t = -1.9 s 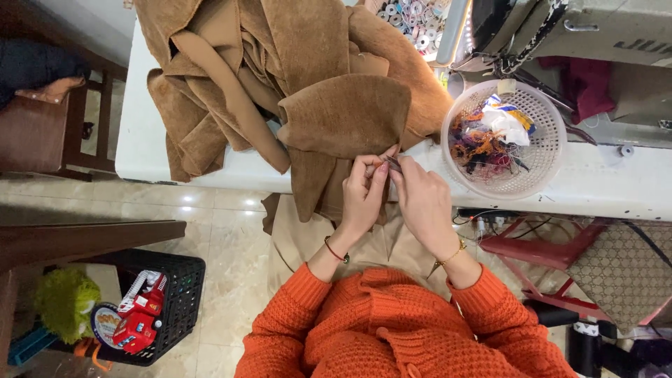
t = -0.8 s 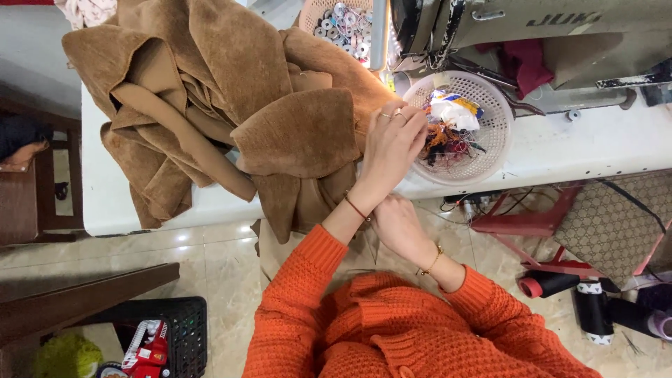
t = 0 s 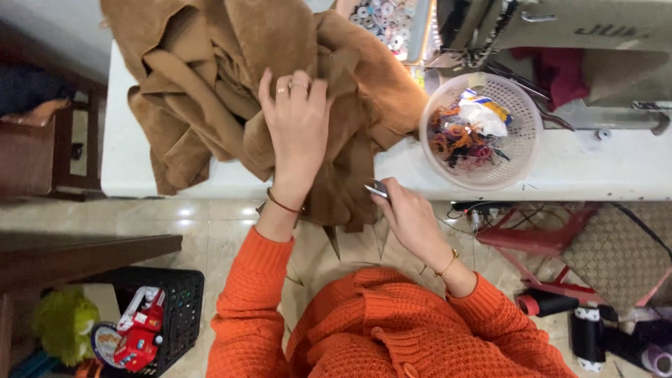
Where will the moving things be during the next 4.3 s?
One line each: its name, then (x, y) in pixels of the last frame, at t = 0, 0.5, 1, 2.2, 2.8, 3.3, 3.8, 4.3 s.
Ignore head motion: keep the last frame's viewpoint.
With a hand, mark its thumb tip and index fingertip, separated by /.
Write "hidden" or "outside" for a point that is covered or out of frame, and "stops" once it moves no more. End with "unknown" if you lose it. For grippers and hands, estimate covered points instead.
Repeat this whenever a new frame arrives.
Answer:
metal thread snips: (377, 190) (383, 189) (375, 194) (395, 161) (391, 156) (390, 155) hidden hidden
long brown fleece strip: (294, 131) (270, 110) (243, 86) (281, 85) stops
right hand: (375, 199)/(382, 193) (380, 199)/(392, 197) (372, 204)/(384, 200) (389, 167)/(395, 164) (389, 161)/(391, 163) (390, 161)/(392, 166) (397, 201)/(390, 191) (394, 201)/(388, 198)

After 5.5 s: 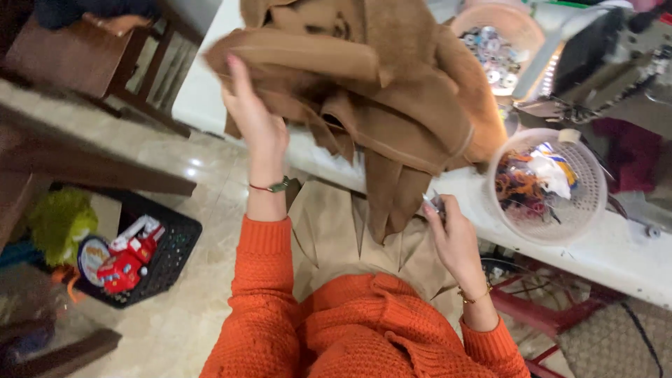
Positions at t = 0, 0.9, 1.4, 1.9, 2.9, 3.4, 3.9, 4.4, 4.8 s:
metal thread snips: (436, 205) (357, 219) (425, 259) (377, 254) (421, 240) (366, 256) (386, 252) (395, 248) (429, 194)
large brown fleece garment: (404, 94) (404, 94) (404, 94) (404, 94) (404, 94) (404, 94) (390, 73) (379, 87) (383, 71)
long brown fleece strip: (294, 68) (312, 196) (328, 265) (313, 260) (271, 245) stops
small brown fleece pieces: (252, 100) (252, 100) (252, 100) (252, 100) (338, 256) (332, 251) (359, 259) stops
left hand: (231, 58)/(230, 53) (247, 174)/(294, 180) (212, 226)/(224, 226) (259, 124)/(211, 108) (299, 251)/(300, 222) (304, 199)/(310, 191) (234, 50)/(239, 56) outside (392, 163)/(392, 161)
right hand: (428, 209)/(433, 210) (334, 239)/(351, 184) (402, 272)/(402, 273) (364, 263)/(364, 239) (406, 238)/(405, 218) (359, 261)/(347, 246) (372, 254)/(366, 241) (382, 249)/(376, 235) (421, 197)/(423, 180)

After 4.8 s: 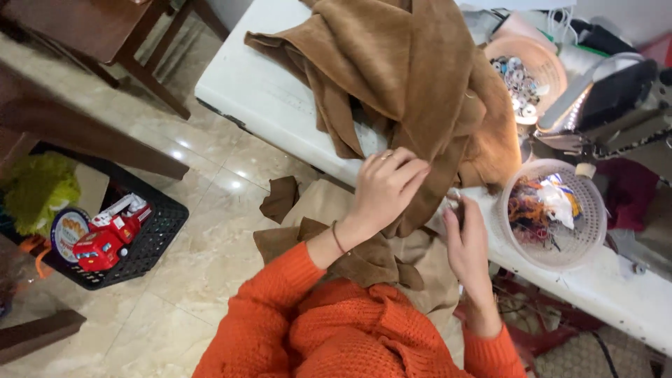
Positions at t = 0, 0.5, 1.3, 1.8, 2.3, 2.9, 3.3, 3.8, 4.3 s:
metal thread snips: (455, 206) (398, 130) hidden hidden (423, 221) (414, 226) (429, 236) (430, 239) (435, 233)
left hand: (428, 170)/(426, 169) (414, 174)/(414, 175) (538, 197)/(541, 202) (535, 197)/(542, 191) (457, 139)/(456, 133) (471, 154)/(471, 151) (560, 193)/(546, 200) (538, 214)/(548, 202) (461, 84)/(455, 61)
right hand: (447, 207)/(449, 192) (394, 137)/(405, 126) (409, 235)/(415, 241) (413, 239)/(422, 250) (417, 225)/(426, 219) (408, 230)/(417, 228) (417, 232)/(426, 232) (421, 236)/(430, 237) (426, 236)/(432, 227)

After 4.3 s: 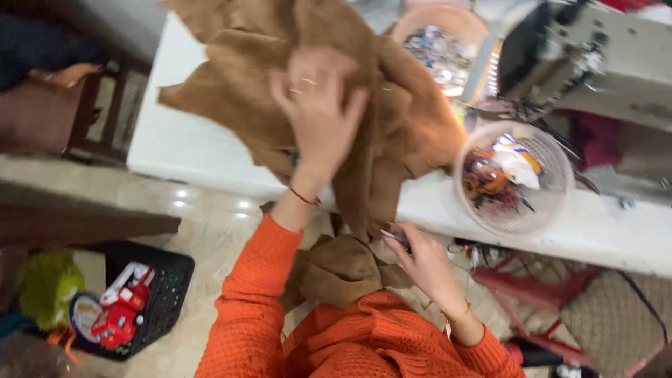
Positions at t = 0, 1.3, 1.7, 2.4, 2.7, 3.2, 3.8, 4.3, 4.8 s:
metal thread snips: (395, 237) (386, 239) (382, 239) (385, 238) (386, 239) (387, 244) (378, 249) (382, 244) (408, 238)
large brown fleece garment: (331, 94) hidden (317, 87) (313, 75) (308, 79) (301, 87) (307, 110) (301, 104) (295, 119)
right hand: (386, 243)/(392, 231) (376, 244)/(379, 236) (372, 246)/(377, 237) (377, 244)/(379, 237) (378, 245)/(380, 239) (378, 251)/(380, 242) (371, 254)/(376, 242) (374, 251)/(378, 239) (395, 241)/(396, 230)

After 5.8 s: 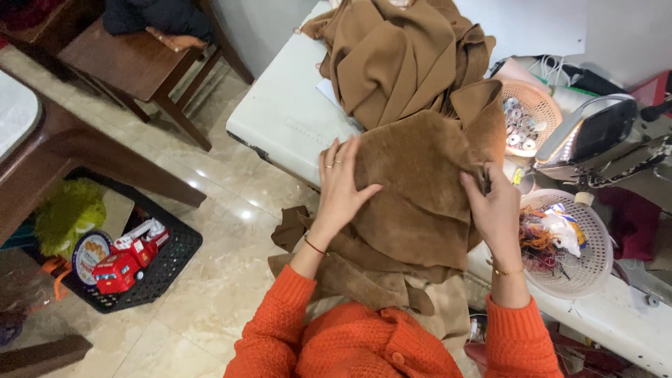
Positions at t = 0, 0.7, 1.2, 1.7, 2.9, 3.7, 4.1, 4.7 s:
metal thread snips: (484, 180) (486, 179) (488, 178) (453, 243) (383, 247) (379, 246) (382, 242) (384, 239)
large brown fleece garment: (415, 158) (466, 86) (411, 116) (414, 141) (412, 146) stops
left hand: (380, 187)/(359, 138) (444, 191)/(453, 196) (419, 223)/(421, 216) (388, 219)/(378, 203) (368, 250)/(368, 233) (367, 250)/(365, 229) (361, 230)/(359, 217) (367, 218)/(367, 217)
right hand: (460, 176)/(471, 169) (607, 1)/outside (475, 173)/(485, 151) (456, 231)/(440, 221) (385, 255)/(391, 249) (381, 255)/(387, 253) (384, 252)/(390, 251) (384, 245)/(391, 238)

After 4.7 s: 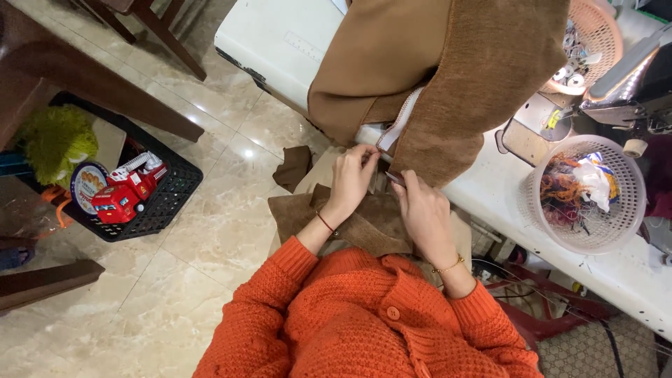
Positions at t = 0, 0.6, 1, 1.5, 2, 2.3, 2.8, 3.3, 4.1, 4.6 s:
metal thread snips: (396, 178) (386, 156) (379, 152) (394, 172) (408, 190) (416, 201) (419, 201) (458, 181) (479, 170) (492, 163)
large brown fleece garment: (441, 73) (441, 73) (441, 73) (441, 73) (441, 73) (441, 73) (484, 36) (503, 2) (571, 21) (413, 36)
left hand: (378, 155)/(378, 154) (366, 164)/(371, 163) (366, 164)/(371, 163) (507, 175)/(509, 170) (580, 174)/(591, 176) (566, 93)/(580, 84) outside outside outside outside
right hand: (395, 186)/(403, 178) (388, 166)/(397, 159) (382, 160)/(391, 161) (406, 216)/(406, 223) (408, 220)/(407, 223) (419, 217)/(423, 208) (417, 209)/(424, 203) (426, 179)/(468, 145) (525, 149)/(520, 138) (498, 138)/(495, 144)

